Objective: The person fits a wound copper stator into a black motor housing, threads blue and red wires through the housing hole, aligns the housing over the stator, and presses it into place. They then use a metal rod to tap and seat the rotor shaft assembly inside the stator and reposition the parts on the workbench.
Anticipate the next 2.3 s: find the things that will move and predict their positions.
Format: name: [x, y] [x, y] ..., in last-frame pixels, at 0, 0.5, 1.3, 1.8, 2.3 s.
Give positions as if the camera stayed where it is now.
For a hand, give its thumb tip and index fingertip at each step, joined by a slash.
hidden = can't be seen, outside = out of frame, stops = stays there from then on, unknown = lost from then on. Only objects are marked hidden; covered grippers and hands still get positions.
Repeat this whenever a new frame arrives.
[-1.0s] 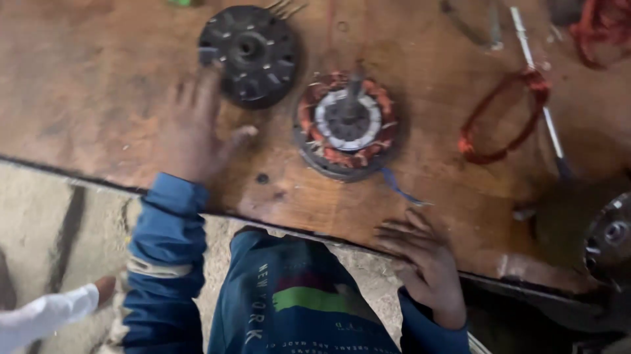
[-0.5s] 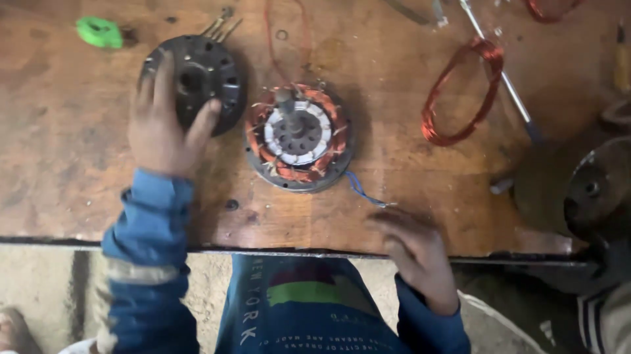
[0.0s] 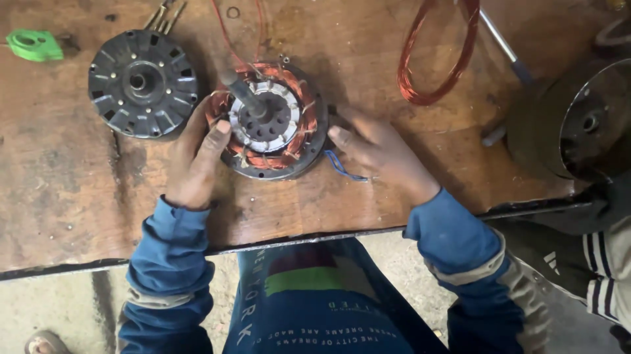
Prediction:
copper-wound motor stator assembly with shaft and wires: [270, 121] [270, 123] [266, 171] [263, 134] [260, 125]
left hand: [224, 125]/[220, 94] [235, 136]/[221, 99] [255, 193]/[246, 141] [223, 100]/[239, 95] [223, 123]/[200, 91]
right hand: [334, 136]/[328, 117] [326, 139]/[314, 105] [345, 188]/[348, 129] [338, 148]/[342, 98] [372, 116]/[366, 104]

